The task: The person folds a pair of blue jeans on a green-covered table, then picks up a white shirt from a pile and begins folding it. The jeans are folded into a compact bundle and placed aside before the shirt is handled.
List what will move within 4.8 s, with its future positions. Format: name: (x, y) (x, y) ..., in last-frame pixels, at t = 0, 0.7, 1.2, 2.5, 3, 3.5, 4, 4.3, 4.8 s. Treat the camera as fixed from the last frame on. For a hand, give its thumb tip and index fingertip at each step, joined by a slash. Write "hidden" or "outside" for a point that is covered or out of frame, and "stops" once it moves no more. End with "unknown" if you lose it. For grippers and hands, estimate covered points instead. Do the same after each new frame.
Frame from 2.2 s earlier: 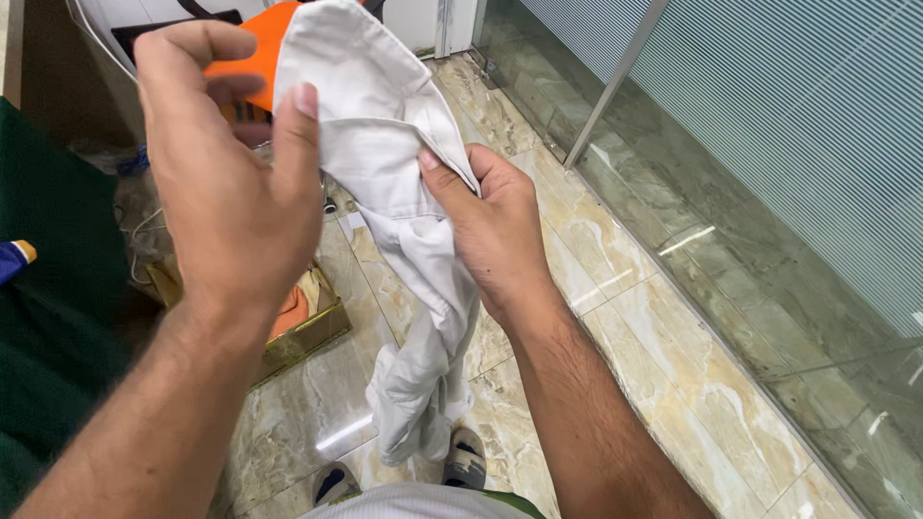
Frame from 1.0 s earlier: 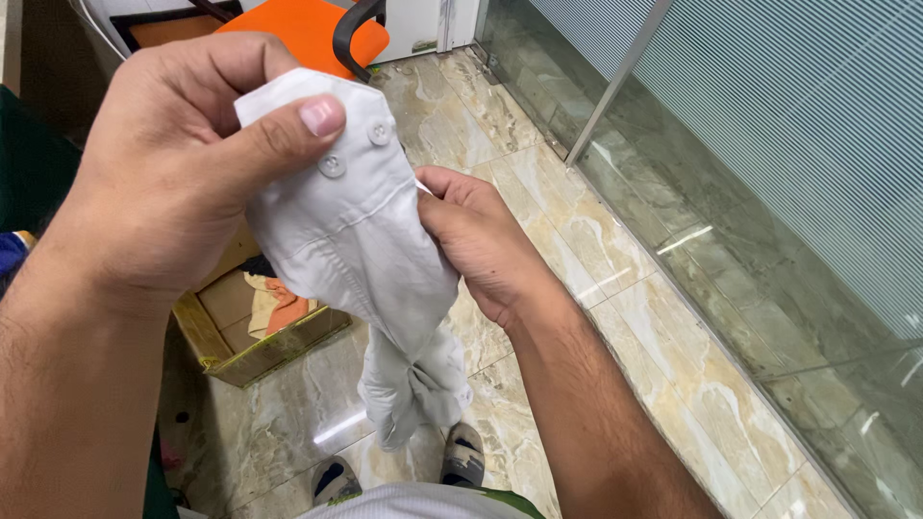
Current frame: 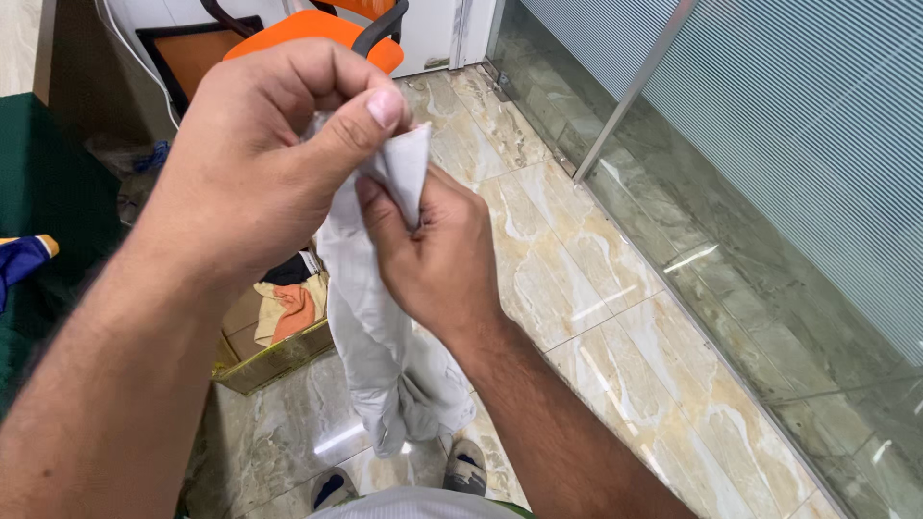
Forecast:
white button-up shirt: (369, 310) (400, 282) (405, 276) (426, 285) (420, 278) (438, 265) (415, 293) (399, 310) (394, 260)
left hand: (381, 104)/(379, 113) (379, 111)/(390, 182) (390, 111)/(423, 171) (397, 211)/(387, 203) (345, 157)/(360, 167) (407, 222)/(425, 223) (393, 230)/(401, 214) (389, 180)/(400, 182) (332, 96)/(342, 113)
right hand: (358, 183)/(358, 167) (428, 196)/(404, 211) (454, 208)/(468, 211) (475, 150)/(444, 142) (515, 124)/(461, 131) (629, 109)/(508, 107) (517, 164)/(463, 174) (454, 217)/(430, 214) (458, 191)/(451, 199)

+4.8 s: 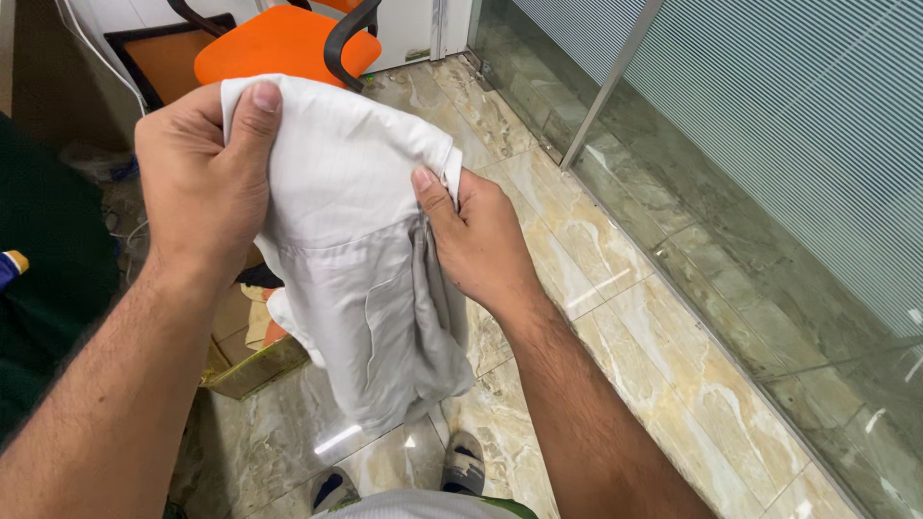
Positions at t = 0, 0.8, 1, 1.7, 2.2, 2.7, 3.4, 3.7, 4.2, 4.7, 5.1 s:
white button-up shirt: (361, 259) (297, 279) (303, 281) (386, 289) (358, 285) (288, 279) (355, 318) (303, 185) (356, 268) (306, 256) (277, 275)
left hand: (271, 95)/(287, 112) (223, 76)/(260, 87) (180, 91)/(183, 95) (243, 221)/(247, 233) (201, 144)/(224, 163) (124, 120)/(162, 140) (120, 166)/(165, 195) (57, 138)/(189, 114) (53, 177)/(122, 186) (24, 136)/(69, 140) (126, 182)/(135, 169)
right hand: (420, 183)/(416, 192) (338, 210)/(338, 221) (387, 186)/(373, 205) (471, 156)/(457, 176) (429, 184)/(446, 196) (387, 281)/(397, 279) (442, 249)/(452, 262) (567, 118)/(491, 113) (577, 160)/(515, 155) (588, 200)/(522, 177) (512, 189)/(573, 199)

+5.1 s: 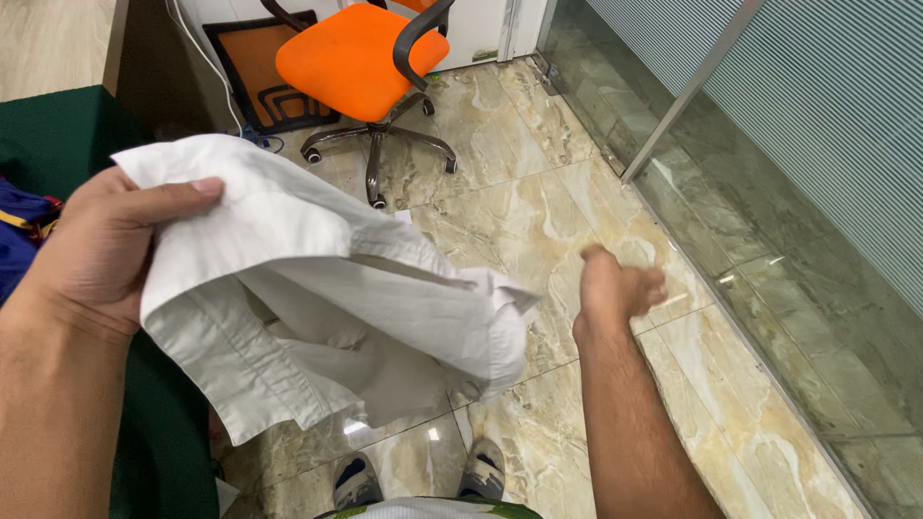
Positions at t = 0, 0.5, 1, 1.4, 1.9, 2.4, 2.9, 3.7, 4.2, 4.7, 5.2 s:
white button-up shirt: (332, 296) (359, 341) (366, 373) (372, 367) (417, 350) (439, 314) (383, 313) (393, 329) (437, 355) (406, 360) (398, 358)
left hand: (216, 188)/(228, 174) (371, 248)/(385, 260) (377, 282)/(383, 300) (374, 289)/(366, 305) (365, 309)/(397, 300) (310, 287)/(326, 290) (266, 241)/(273, 260) (321, 240)/(321, 209) (429, 358)/(434, 305) (389, 279)/(390, 264) (397, 302)/(381, 288)
right hand: (589, 244)/(656, 266) (437, 338)/(412, 172) (387, 325)/(366, 282) (393, 339)/(393, 313) (407, 277)/(424, 257) (497, 241)/(542, 221) (505, 271)/(520, 267) (458, 281)/(428, 278) (411, 258)/(425, 277) (373, 342)/(411, 242) (439, 295)/(427, 274)

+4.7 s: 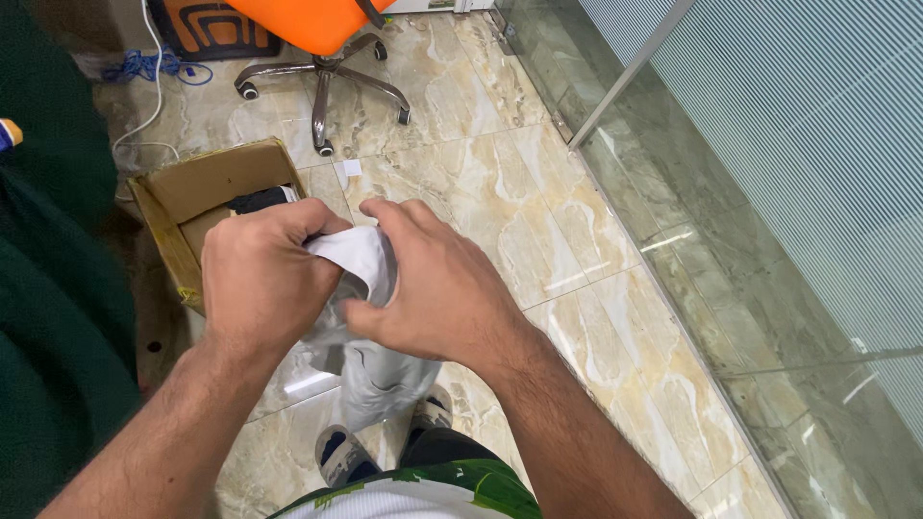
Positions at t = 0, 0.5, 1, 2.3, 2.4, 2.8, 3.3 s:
white button-up shirt: (375, 339) (363, 336) (388, 352) (512, 336) (528, 340) (512, 358) (456, 451)
left hand: (347, 248)/(348, 231) (358, 274)/(339, 259) (391, 289)/(365, 231) (437, 300)/(407, 257) (441, 299)/(426, 287) (415, 335)/(405, 352) (414, 489)/(366, 481)
right hand: (340, 322)/(373, 207) (406, 265)/(390, 242) (401, 244)/(406, 230) (480, 289)/(450, 272) (496, 302)/(462, 276) (559, 368)/(519, 322) (492, 346)/(488, 315)

